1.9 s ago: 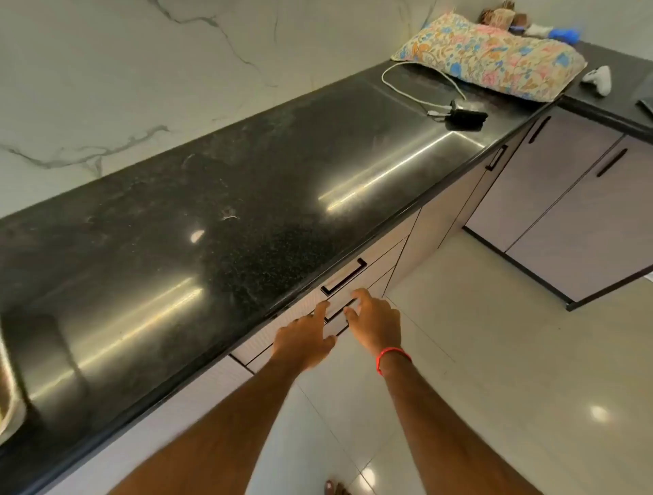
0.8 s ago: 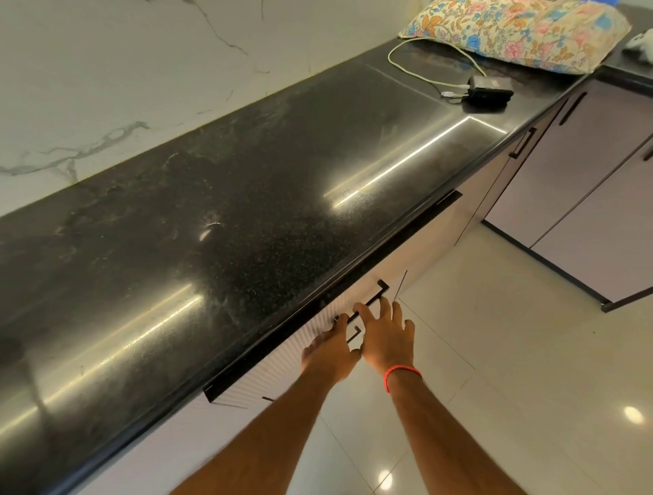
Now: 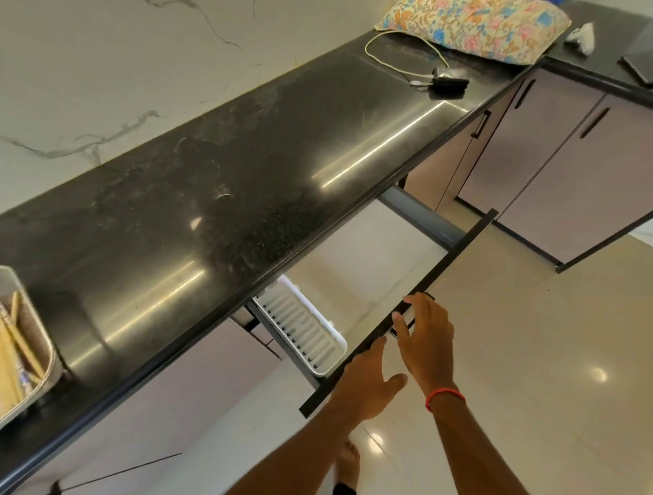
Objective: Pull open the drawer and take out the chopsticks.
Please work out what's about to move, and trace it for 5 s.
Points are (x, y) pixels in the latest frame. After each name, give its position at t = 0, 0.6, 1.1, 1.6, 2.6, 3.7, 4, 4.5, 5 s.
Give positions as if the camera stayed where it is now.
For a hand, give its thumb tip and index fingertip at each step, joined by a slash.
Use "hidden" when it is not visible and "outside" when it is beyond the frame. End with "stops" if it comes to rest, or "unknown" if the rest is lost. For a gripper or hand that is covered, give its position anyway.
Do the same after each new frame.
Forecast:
kitchen drawer with black handle: (367, 281) (395, 267) stops
left hand: (405, 369)/(386, 332) (300, 347)/(290, 319) (153, 367)/(140, 328) (4, 424)/outside outside outside outside outside outside
right hand: (392, 316)/(403, 302) (324, 325)/(339, 306) (196, 345)/(212, 323) (39, 394)/(60, 369) outside outside outside outside outside

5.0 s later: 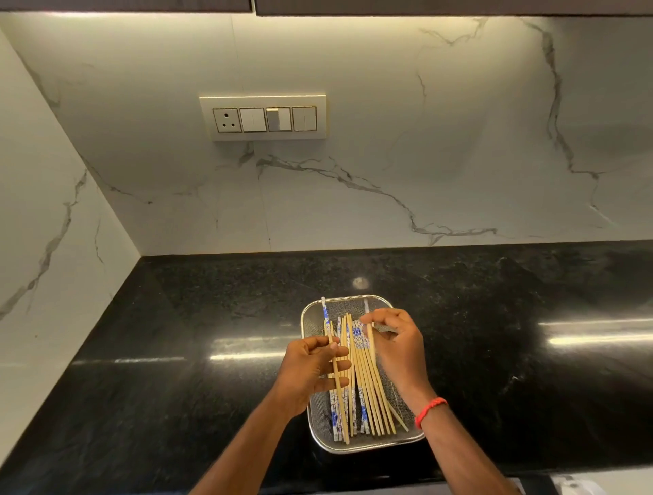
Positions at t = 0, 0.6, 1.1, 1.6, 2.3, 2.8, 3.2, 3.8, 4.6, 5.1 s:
bunch of blue-patterned wooden chopsticks: (335, 367) (336, 366) (336, 376) (337, 381) (348, 379) (380, 403) (442, 436) outside outside outside
left hand: (336, 346)/(339, 343) (334, 347)/(340, 345) (335, 356)/(337, 351) (336, 359)/(337, 355) (345, 359)/(349, 354) (387, 388)/(389, 384) (451, 426)/(455, 418) (569, 483)/(573, 483) outside outside
right hand: (366, 330)/(360, 323) (339, 351)/(336, 346) (368, 353)/(366, 341) (373, 363)/(375, 342) (342, 381)/(350, 354) (379, 407)/(390, 381) (437, 444)/(457, 417) outside/(573, 468) outside outside

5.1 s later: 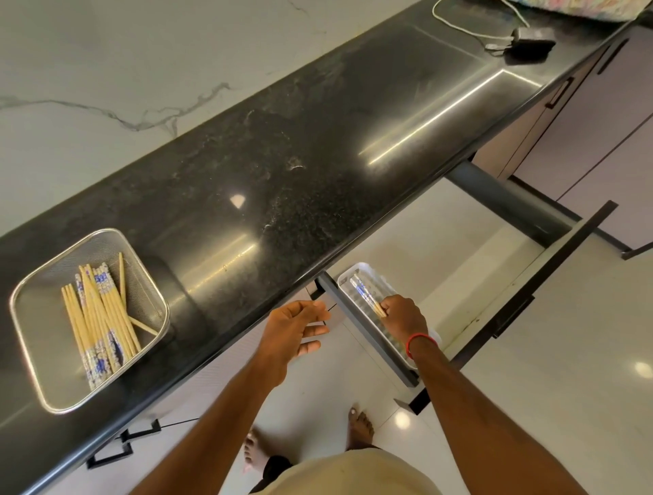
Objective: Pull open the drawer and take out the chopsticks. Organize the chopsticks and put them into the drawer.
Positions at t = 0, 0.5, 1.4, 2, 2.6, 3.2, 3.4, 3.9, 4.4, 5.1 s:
bunch of blue-patterned wooden chopsticks: (379, 308) (379, 320) (384, 333) hidden hidden hidden hidden hidden hidden hidden
bunch of blue-patterned wooden chopsticks: hidden hidden hidden hidden hidden hidden (112, 297) (49, 301) outside outside
left hand: (317, 303)/(325, 309) (325, 305)/(333, 313) (308, 311)/(316, 316) (268, 294)/(277, 296) (98, 299)/(113, 297) (17, 309)/(39, 306) (12, 316)/(33, 312) (8, 320)/(30, 315) outside/(8, 323) outside/(8, 326)
right hand: (387, 317)/(383, 323) (387, 316)/(386, 320) (389, 323)/(390, 330) (339, 294)/(342, 294) (148, 270)/(149, 269) (97, 312)/(98, 297) (110, 322)/(100, 302) (59, 322)/(53, 302) (54, 325)/(64, 313) (78, 309)/(80, 313)

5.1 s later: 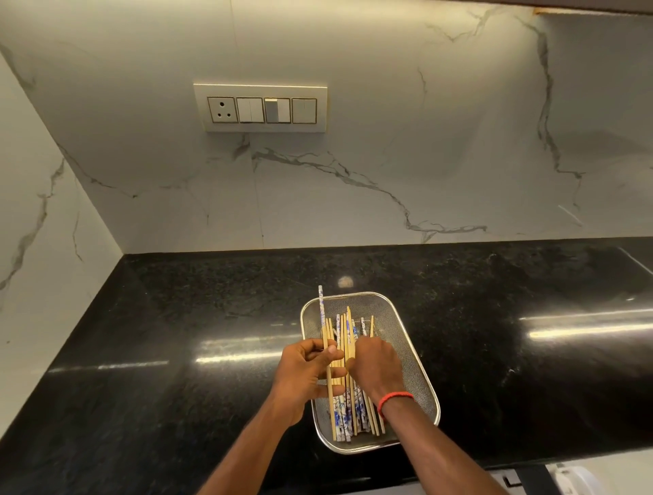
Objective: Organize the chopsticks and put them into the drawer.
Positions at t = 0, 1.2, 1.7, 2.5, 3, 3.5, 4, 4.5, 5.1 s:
bunch of blue-patterned wooden chopsticks: (326, 359) (331, 375) (327, 371) (353, 384) (381, 389) (465, 415) (585, 469) outside outside
left hand: (335, 349)/(336, 346) (331, 358)/(338, 357) (327, 356)/(332, 352) (352, 362)/(359, 362) (386, 379)/(390, 374) (468, 407)/(471, 402) outside outside outside
right hand: (354, 353)/(355, 359) (336, 359)/(340, 330) (348, 384)/(354, 350) (352, 340)/(354, 327) (384, 345)/(407, 322) (472, 370)/(492, 348) (593, 433)/(606, 410) outside outside

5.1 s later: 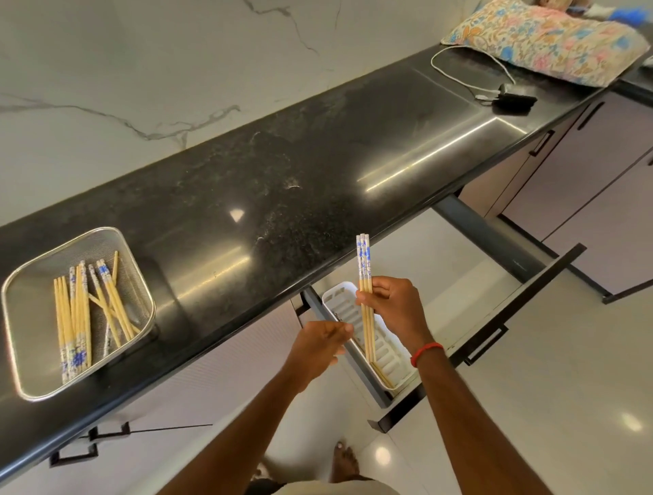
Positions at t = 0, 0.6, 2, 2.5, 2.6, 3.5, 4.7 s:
bunch of blue-patterned wooden chopsticks: (366, 298) (363, 323) (362, 324) (360, 323) (359, 324) (357, 332) (351, 368)
left hand: (352, 322)/(354, 332) (326, 336)/(330, 342) (316, 351)/(320, 358) (307, 357)/(310, 363) (304, 358)/(307, 364) (298, 352)/(302, 358) (211, 318)/(223, 321)
right hand: (358, 294)/(358, 290) (364, 330)/(364, 329) (363, 328)/(366, 325) (365, 331)/(369, 330) (367, 330)/(369, 331) (372, 340)/(369, 342) (288, 286)/(285, 279)

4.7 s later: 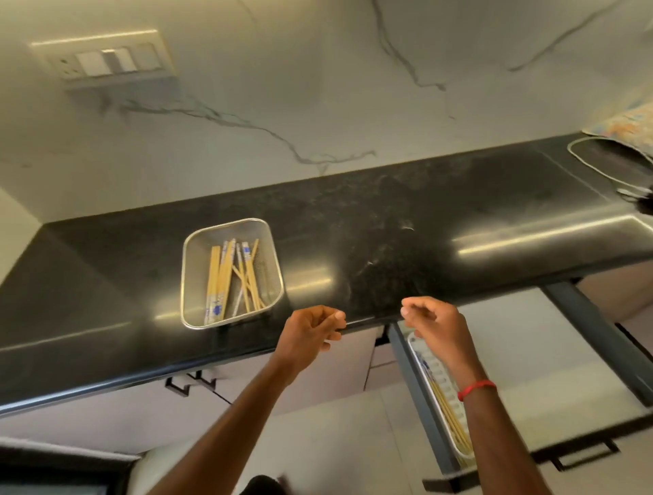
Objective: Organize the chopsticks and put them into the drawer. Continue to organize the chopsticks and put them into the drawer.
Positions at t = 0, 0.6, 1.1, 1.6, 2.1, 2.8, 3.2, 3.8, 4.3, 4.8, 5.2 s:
bunch of blue-patterned wooden chopsticks: (251, 277) (251, 277) (252, 275) (258, 269) (219, 264) (198, 276) (194, 277) (209, 278) (255, 288) (299, 306) (363, 328)
left hand: (336, 311)/(342, 318) (241, 267)/(250, 272) (192, 251)/(200, 254) (191, 250)/(199, 253) (197, 249)/(208, 250) (175, 256)/(183, 253) (172, 259)/(179, 257) (190, 261)/(197, 262) (236, 268)/(245, 267) (290, 291)/(297, 292) (365, 314)/(372, 319)
right hand: (401, 308)/(398, 301) (280, 264)/(278, 261) (230, 271)/(234, 260) (239, 270)/(241, 250) (198, 263)/(201, 254) (211, 287)/(212, 275) (211, 290)/(216, 272) (187, 286)/(190, 272) (229, 284)/(243, 269) (279, 304)/(295, 286) (353, 329)/(371, 305)

